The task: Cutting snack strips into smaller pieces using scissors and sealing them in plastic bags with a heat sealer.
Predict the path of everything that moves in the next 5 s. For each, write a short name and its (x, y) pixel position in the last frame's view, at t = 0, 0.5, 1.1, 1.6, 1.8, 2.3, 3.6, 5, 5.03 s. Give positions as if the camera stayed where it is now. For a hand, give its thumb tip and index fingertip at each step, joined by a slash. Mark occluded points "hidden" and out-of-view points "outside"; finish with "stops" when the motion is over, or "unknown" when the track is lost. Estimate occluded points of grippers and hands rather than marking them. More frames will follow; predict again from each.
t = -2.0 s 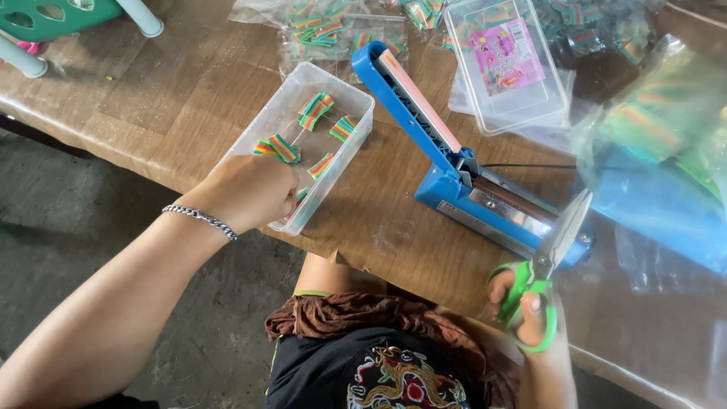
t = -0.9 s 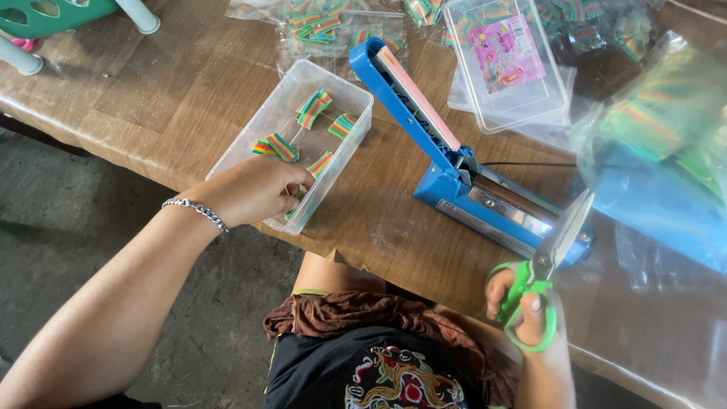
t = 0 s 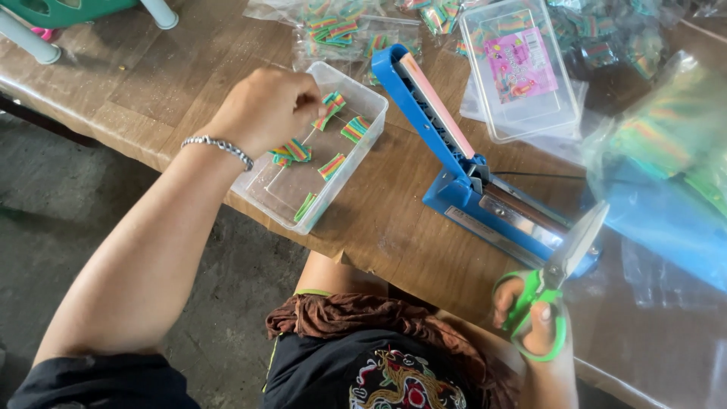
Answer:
left hand: (313, 106)/(317, 112) (321, 169)/(326, 155) (316, 149)/(334, 152) (315, 153)/(326, 154) (312, 161)/(321, 169) (315, 166)/(322, 164) (309, 162)/(326, 164) (276, 151)/(284, 167) (274, 150)/(283, 166)

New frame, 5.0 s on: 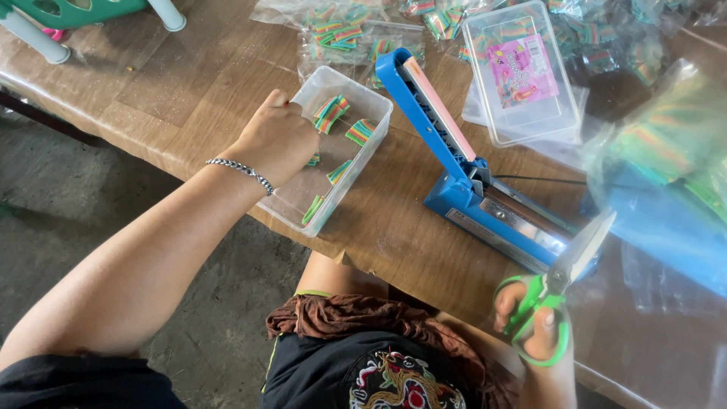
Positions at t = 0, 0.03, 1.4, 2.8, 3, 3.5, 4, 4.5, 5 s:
left hand: (280, 150)/(287, 166) (278, 149)/(286, 165) (328, 159)/(333, 155) (332, 169)/(337, 157) (326, 173)/(333, 164) (332, 146)/(332, 145) (288, 144)/(294, 155) (280, 150)/(294, 154) (299, 156)/(311, 157)

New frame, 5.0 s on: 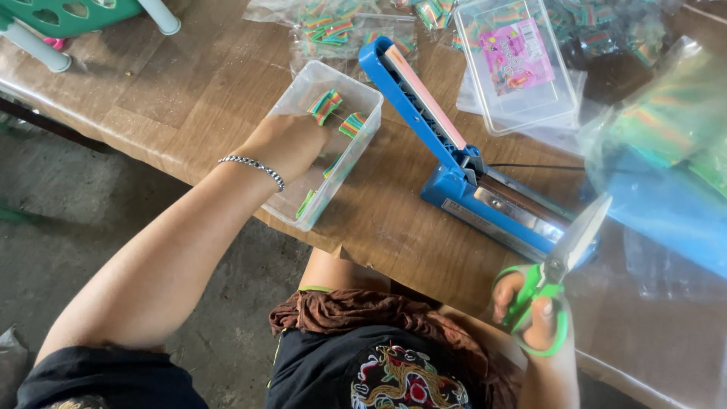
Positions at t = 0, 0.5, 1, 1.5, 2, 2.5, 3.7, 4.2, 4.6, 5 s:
left hand: (294, 154)/(306, 155) (288, 167)/(288, 164) (275, 165)/(291, 166) (304, 158)/(295, 149) (334, 158)/(328, 164) (266, 140)/(277, 140) (289, 164)/(287, 157) (257, 160)/(274, 166) (271, 157)/(290, 153) (284, 126)/(298, 139)

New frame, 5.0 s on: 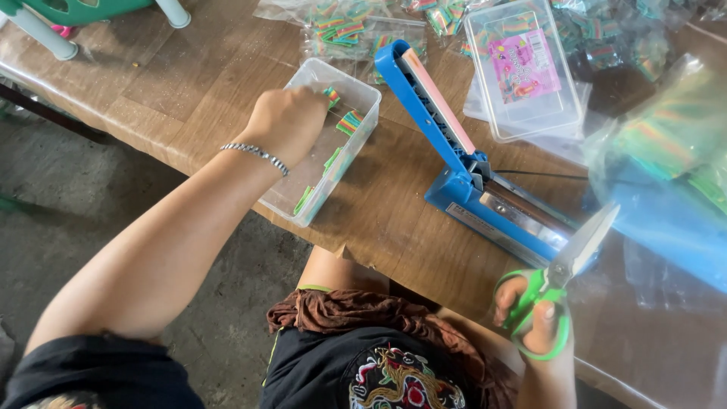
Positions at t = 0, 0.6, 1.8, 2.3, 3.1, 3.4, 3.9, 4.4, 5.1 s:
small bunch of rainbow candy pieces: hidden hidden (292, 144) (309, 159) (289, 143) stops
left hand: (292, 123)/(305, 137) (294, 114)/(307, 120) (260, 130)/(264, 133) (301, 143)/(299, 144) (275, 136)/(281, 134) (238, 158)/(247, 163) (254, 154)/(271, 168) (247, 142)/(268, 152) (298, 115)/(312, 117)

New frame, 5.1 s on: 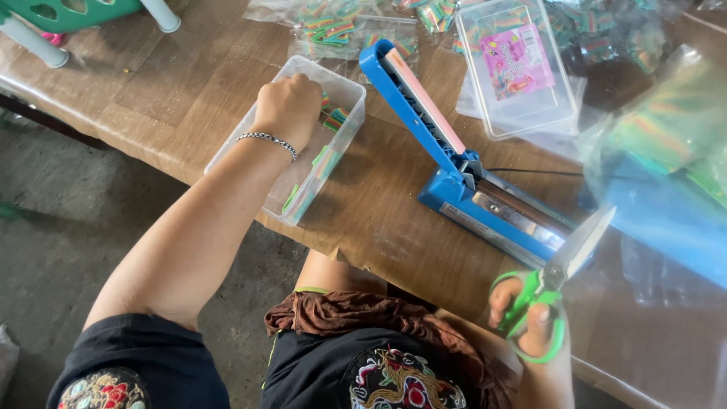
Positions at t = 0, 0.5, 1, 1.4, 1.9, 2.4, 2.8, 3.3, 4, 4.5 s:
rainbow candy piece: (323, 102) (306, 105) (306, 105) (309, 100) (313, 94) hidden hidden hidden hidden hidden
left hand: (292, 115)/(306, 117) (244, 117)/(261, 128) (252, 149)/(273, 151) (290, 117)/(302, 116) (278, 96)/(300, 109) (278, 104)/(293, 100) (314, 103)/(328, 114) (328, 114)/(341, 113) (312, 125)/(323, 121) (345, 100)/(341, 116)

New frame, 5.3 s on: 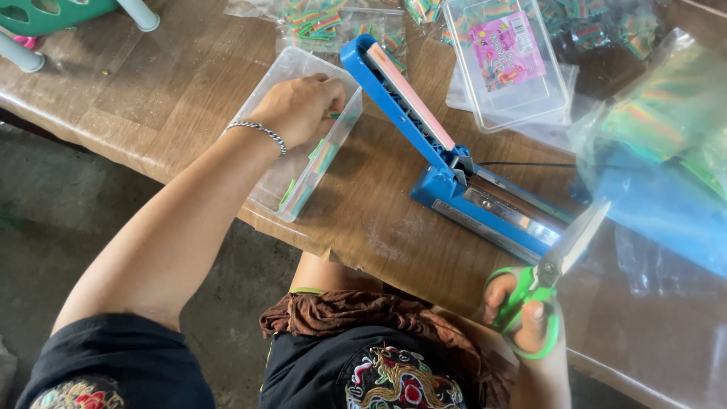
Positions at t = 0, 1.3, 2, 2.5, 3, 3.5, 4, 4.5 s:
green-handled scissors: (545, 276) outside outside outside outside outside outside outside
rainbow candy piece: (335, 114) (354, 124) stops
left hand: (325, 121)/(330, 112) (396, 268)/(405, 254) (594, 256)/(589, 257) (637, 211)/(675, 207) (688, 195)/outside outside outside outside
right hand: (537, 306)/(491, 304) outside outside outside outside/(713, 387) (658, 304)/(641, 318) outside/(683, 350) outside/(699, 372)

